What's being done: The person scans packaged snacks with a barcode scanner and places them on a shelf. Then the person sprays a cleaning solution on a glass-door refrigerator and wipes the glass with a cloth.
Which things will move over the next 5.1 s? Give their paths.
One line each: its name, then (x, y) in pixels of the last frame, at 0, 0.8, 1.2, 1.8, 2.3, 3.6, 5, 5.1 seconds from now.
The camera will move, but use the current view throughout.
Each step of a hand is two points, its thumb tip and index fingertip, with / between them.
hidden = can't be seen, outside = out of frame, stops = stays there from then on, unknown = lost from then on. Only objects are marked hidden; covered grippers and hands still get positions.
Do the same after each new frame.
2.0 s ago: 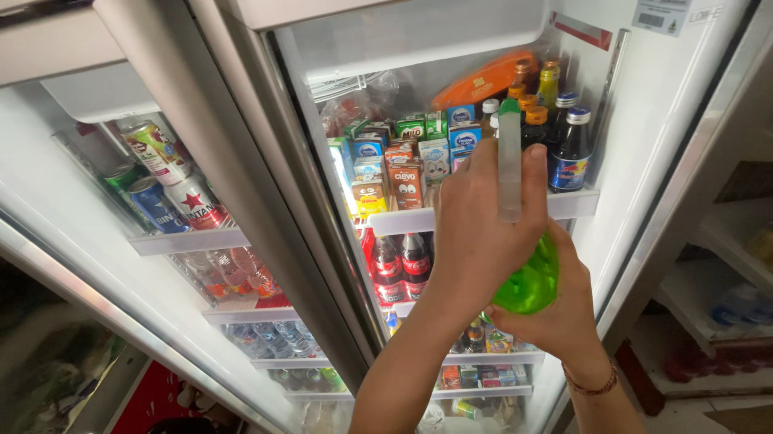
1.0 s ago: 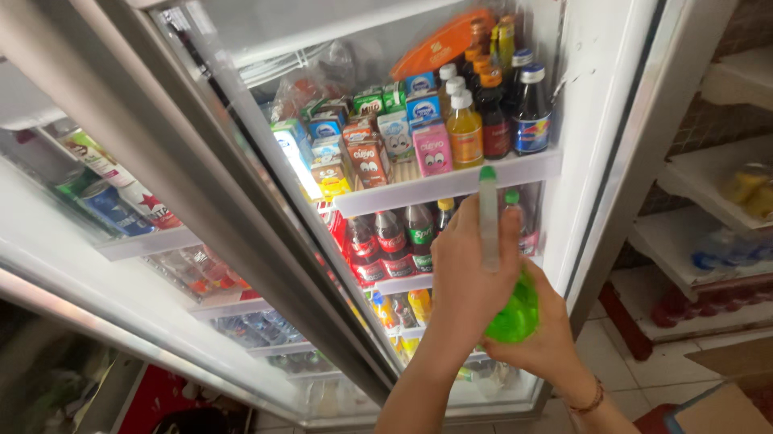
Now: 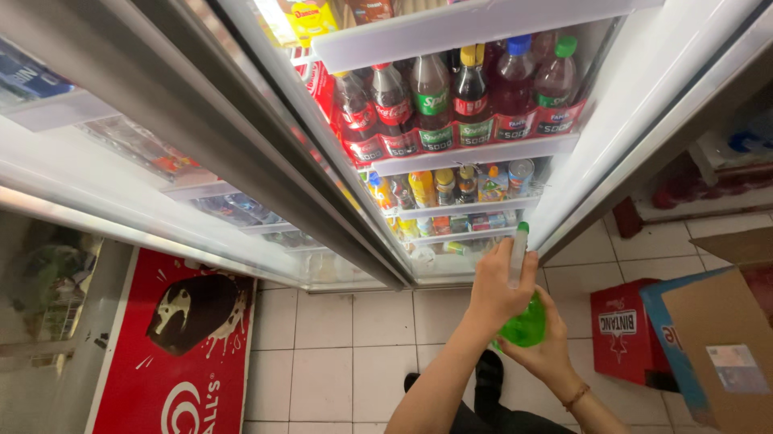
green spray bottle: (524, 311) (468, 337) (509, 350) (426, 335) (170, 254) outside (253, 363) (243, 372)
left hand: (534, 252)/(525, 247) (459, 283)/(457, 287) (508, 293)/(502, 302) (408, 292)/(407, 289) (115, 203)/(108, 179) outside (235, 322)/(232, 313) (222, 329)/(222, 323)
right hand: (496, 335)/(529, 285) (460, 366)/(473, 314) (497, 374)/(516, 329) (430, 366)/(429, 314) (206, 285)/(191, 226) outside (256, 391)/(266, 335) (246, 400)/(254, 343)

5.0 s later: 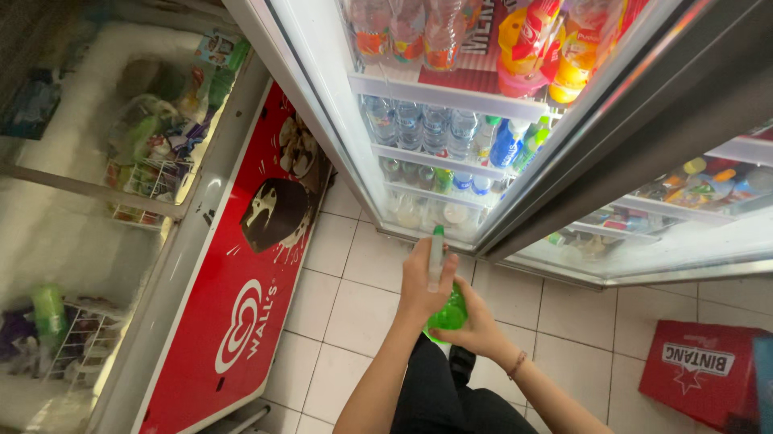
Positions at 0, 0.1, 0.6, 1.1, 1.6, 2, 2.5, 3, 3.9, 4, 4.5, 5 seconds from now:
green spray bottle: (448, 304) (433, 310) (395, 314) (405, 313) (399, 289) (566, 303) outside outside outside outside outside outside
left hand: (454, 256)/(444, 245) (432, 258)/(426, 251) (405, 260)/(402, 258) (428, 265)/(424, 267) (426, 246)/(421, 243) (619, 289)/(622, 270) outside outside outside outside outside outside
right hand: (434, 332)/(445, 276) (423, 337)/(431, 279) (385, 335)/(401, 286) (391, 329)/(418, 291) (383, 306)/(412, 269) (516, 307)/(561, 287) outside outside outside outside outside outside

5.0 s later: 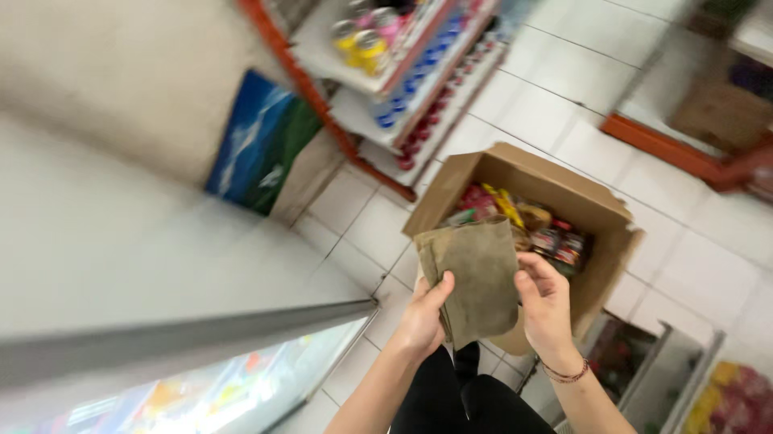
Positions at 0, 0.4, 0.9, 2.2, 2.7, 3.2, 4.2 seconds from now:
olive-brown folded cloth: (473, 280) (250, 385) outside hidden hidden outside outside
left hand: (449, 273)/(465, 257) outside/(224, 391) outside unknown
right hand: (514, 271)/(506, 259) (382, 309)/(367, 300) outside unknown

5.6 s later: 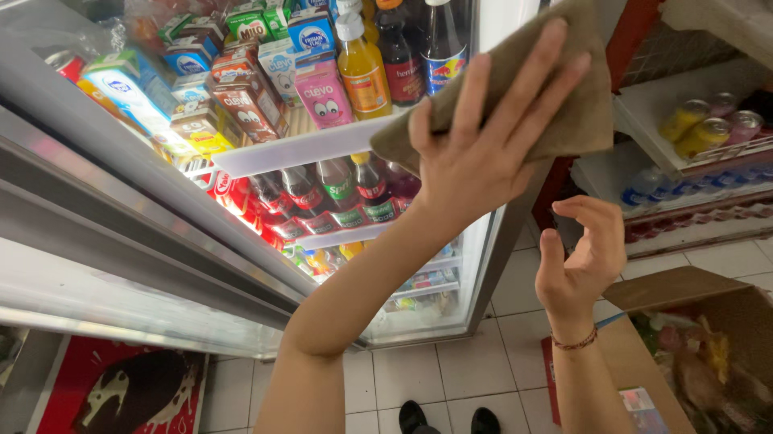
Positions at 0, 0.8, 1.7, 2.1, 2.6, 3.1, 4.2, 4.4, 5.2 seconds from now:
olive-brown folded cloth: (507, 99) (454, 223) (317, 290) (295, 252) (358, 312) (400, 317) (452, 283) (420, 304) (466, 310)
left hand: (501, 137)/(547, 96) (463, 228)/(482, 208) (328, 289)/(338, 274) (311, 266)/(303, 241) (364, 308)/(370, 300) (402, 314)/(415, 308) (448, 285)/(467, 280) (423, 304)/(435, 297) (468, 313)/(484, 310)
right hand: (552, 222)/(561, 209) (493, 256)/(498, 242) (375, 301)/(373, 292) (371, 312)/(369, 304) (411, 312)/(412, 307) (440, 312)/(451, 300) (462, 314)/(476, 294) (469, 321)/(477, 299) (487, 332)/(491, 323)

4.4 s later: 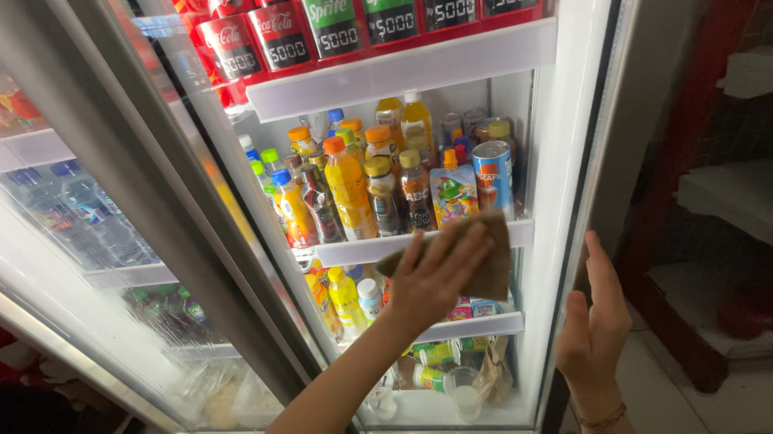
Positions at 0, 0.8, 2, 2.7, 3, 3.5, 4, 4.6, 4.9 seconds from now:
olive-brown folded cloth: (457, 257) (551, 343) (371, 285) (361, 364) outside (412, 352) (456, 378) (477, 426) (506, 343)
left hand: (463, 265)/(490, 233) (555, 353)/(592, 340) (375, 298)/(387, 277) (377, 364)/(370, 350) outside (420, 368)/(424, 348) (462, 384)/(477, 371) outside/(493, 433) (521, 365)/(521, 340)
right hand: (580, 286)/(593, 241) (616, 367)/(622, 345) (475, 399)/(475, 381) (457, 425)/(455, 413) outside/(475, 431) outside outside outside outside

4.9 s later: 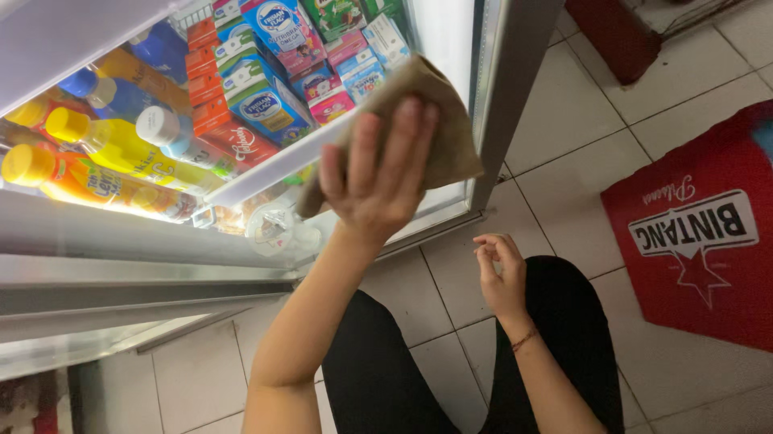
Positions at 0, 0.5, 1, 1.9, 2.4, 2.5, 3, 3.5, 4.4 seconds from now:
olive-brown folded cloth: (399, 139) (427, 210) (476, 190) (425, 219) (238, 222) (230, 229) (233, 259) (296, 279) (327, 196)
left hand: (428, 161)/(419, 125) (443, 223)/(463, 202) (489, 204)/(510, 176) (437, 226)/(457, 206) (256, 235)/(251, 220) (243, 242)/(238, 224) (243, 255)/(239, 237) (307, 275)/(314, 257) (351, 202)/(361, 173)
right hand: (484, 245)/(477, 240) (500, 240)/(495, 234) (505, 237)/(500, 232) (477, 249)/(471, 245) (418, 270)/(410, 266) (392, 277)/(385, 274) (380, 300)/(372, 297) (395, 302)/(388, 299) (464, 280)/(455, 276)

